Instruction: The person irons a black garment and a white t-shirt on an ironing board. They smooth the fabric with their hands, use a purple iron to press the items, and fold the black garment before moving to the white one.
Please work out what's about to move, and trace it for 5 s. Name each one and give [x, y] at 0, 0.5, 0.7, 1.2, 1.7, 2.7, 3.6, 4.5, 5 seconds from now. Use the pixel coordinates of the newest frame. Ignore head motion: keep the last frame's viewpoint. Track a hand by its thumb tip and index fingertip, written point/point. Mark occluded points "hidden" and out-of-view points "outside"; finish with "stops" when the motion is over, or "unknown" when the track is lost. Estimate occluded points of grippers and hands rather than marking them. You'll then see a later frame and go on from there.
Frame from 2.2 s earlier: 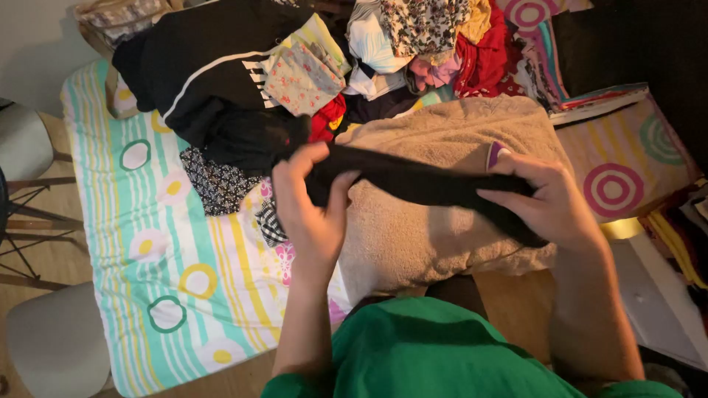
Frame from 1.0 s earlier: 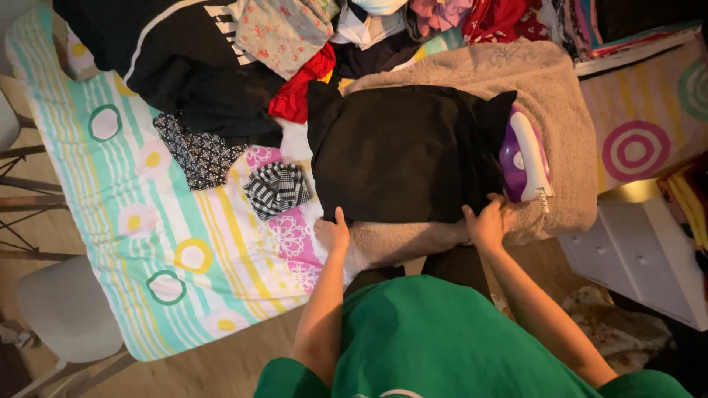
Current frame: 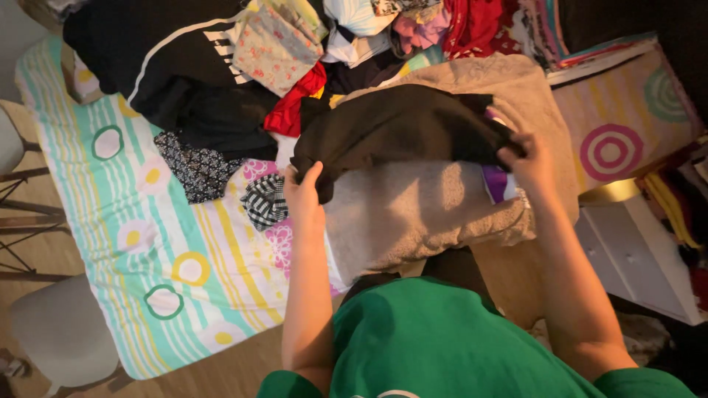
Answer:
black garment: [398, 127] [382, 155] [364, 164] [365, 188] [361, 208] [363, 168] [382, 170] [389, 177] [390, 177]
purple and white iron: [501, 166] [489, 164] [487, 163] [509, 167] stops
left hand: [319, 165]/[307, 154] [341, 171]/[331, 164] [339, 176]/[328, 171] [324, 208]/[300, 194] [299, 235]/[249, 198] [299, 237]/[305, 230] [318, 216]/[295, 215] [300, 231]/[300, 230] [325, 218]/[306, 207]
right hand: [502, 151]/[514, 137] [487, 172]/[504, 147] [489, 168]/[504, 151] [387, 215]/[387, 182] [429, 179]/[419, 159] [454, 214]/[437, 196] [462, 198]/[465, 187] [470, 201]/[471, 193] [489, 209]/[478, 199]

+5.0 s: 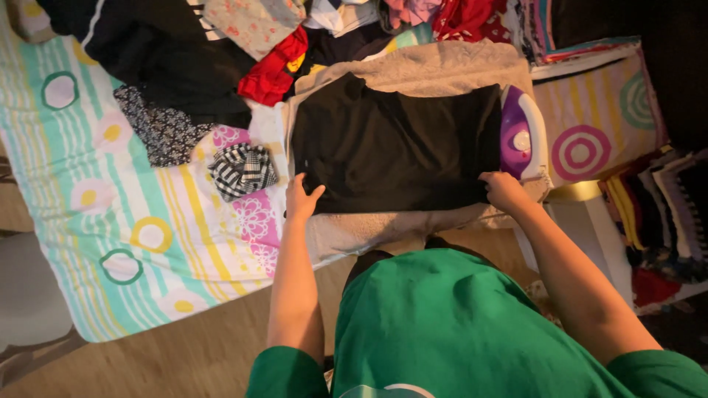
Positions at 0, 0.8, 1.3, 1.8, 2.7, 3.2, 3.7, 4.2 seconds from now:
black garment: [393, 148] [392, 150] [391, 146] [368, 153] [383, 141] [388, 166] stops
left hand: [322, 186]/[303, 173] [321, 204]/[305, 219] [292, 191]/[288, 194] [235, 183]/[177, 199] [281, 190]/[244, 183] [314, 229]/[285, 224] [379, 206]/[373, 187] [373, 200]/[372, 193]
right hand: [488, 188]/[478, 177] [463, 194]/[472, 200] [476, 190]/[472, 194] [493, 159]/[521, 143] [500, 155]/[508, 136] [480, 198]/[490, 193] [490, 191]/[501, 189] [496, 208]/[503, 203]

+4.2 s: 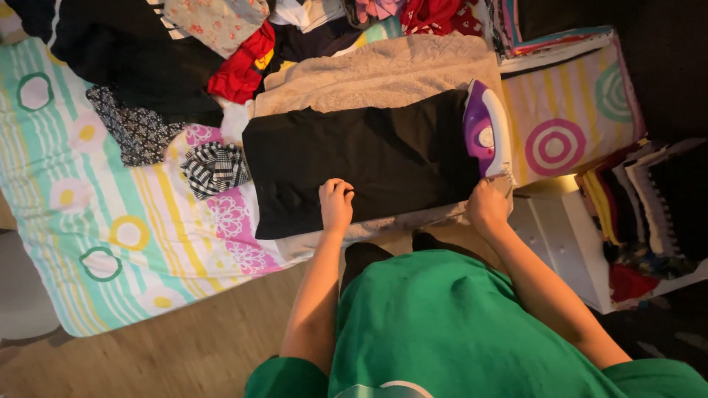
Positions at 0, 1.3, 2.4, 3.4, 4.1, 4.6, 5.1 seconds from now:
left hand: [352, 194]/[351, 188] [301, 222]/[281, 208] [276, 201]/[270, 182] [272, 193]/[269, 185] [272, 201]/[261, 196] [260, 207]/[259, 197] [261, 214]/[259, 214]
right hand: [475, 197]/[482, 193] [373, 213]/[363, 193] [303, 212]/[304, 202] [309, 202]/[310, 196] [315, 219]/[322, 221] [314, 218]/[321, 217] [308, 231]/[312, 221]

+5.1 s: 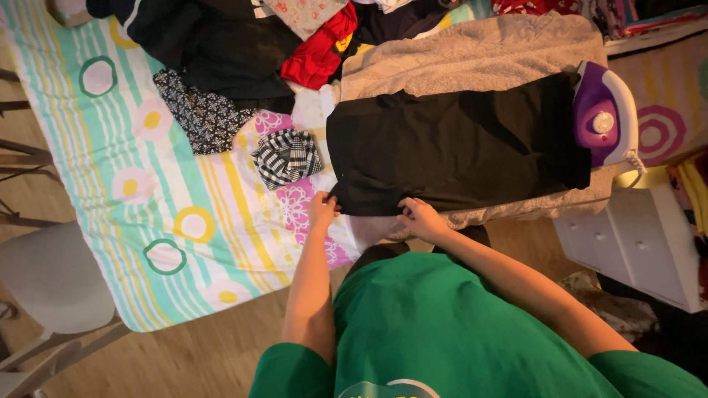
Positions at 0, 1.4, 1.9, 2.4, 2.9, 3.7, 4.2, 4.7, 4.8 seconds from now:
black garment: [456, 148] [457, 152] [464, 150] [467, 154] [481, 158] [515, 131] [464, 154] [465, 153] [471, 149]
left hand: [335, 196]/[333, 196] [414, 224]/[420, 189] [423, 221]/[437, 187] [414, 214]/[429, 190] [404, 202]/[410, 184] [381, 170]/[388, 155] [390, 206]/[398, 191] [382, 208]/[386, 190] [379, 205]/[384, 191]
right hand: [399, 218]/[401, 207] [440, 211]/[445, 181] [505, 219]/[513, 184] [550, 198]/[533, 172] [587, 181]/[582, 172] [652, 147]/[643, 127] [572, 198]/[550, 178] [588, 170]/[568, 161] [619, 155]/[596, 144]

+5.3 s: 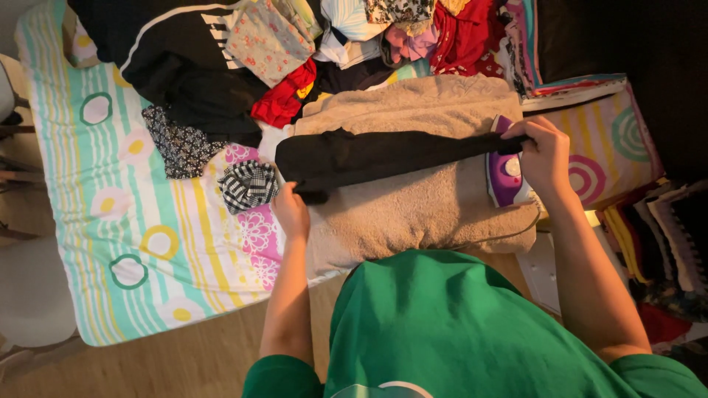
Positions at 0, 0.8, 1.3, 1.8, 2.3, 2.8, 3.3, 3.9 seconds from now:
black garment: [387, 155] [391, 150] [394, 169] [400, 172] [416, 170] [396, 175] [393, 167] [407, 169]
left hand: [295, 194]/[296, 184] [290, 193]/[297, 182] [328, 230]/[323, 210] [296, 222]/[307, 234] [303, 225]/[297, 225] [307, 208]/[304, 194] [318, 211]/[302, 191] [357, 225]/[347, 196]
right hand: [529, 147]/[509, 134] [519, 167]/[510, 155] [484, 213]/[482, 209] [444, 233]/[438, 227] [415, 234]/[411, 236] [349, 217]/[348, 202] [353, 211]/[346, 193] [442, 212]/[445, 190]

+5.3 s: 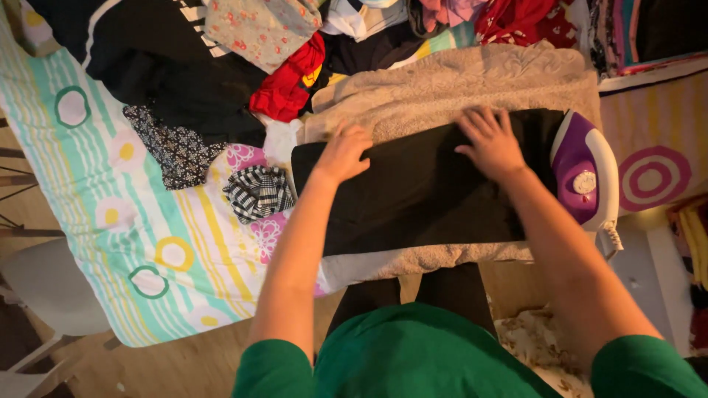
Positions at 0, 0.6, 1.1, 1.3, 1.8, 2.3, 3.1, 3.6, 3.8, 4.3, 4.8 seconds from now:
black garment: [426, 188] [424, 200] [410, 223] [400, 228] [389, 225] [378, 218] [377, 241] [381, 251] [374, 262] [386, 251] [386, 251]
left hand: [367, 162]/[369, 145] [324, 173]/[325, 162] [323, 227]/[330, 218] [322, 234]/[326, 226] [304, 200]/[302, 192] [279, 191]/[273, 182] [296, 233]/[301, 221] [288, 209]/[286, 209] [308, 219]/[292, 210] [390, 222]/[385, 198] [451, 189]/[452, 174]
right hand: [458, 148]/[457, 117] [524, 149]/[516, 138] [517, 204]/[507, 191] [478, 210]/[483, 202] [363, 210]/[353, 183] [382, 207]/[387, 180] [330, 222]/[335, 219] [361, 234]/[368, 221] [428, 242]/[441, 229] [485, 251]/[512, 247] [481, 196]/[491, 184]

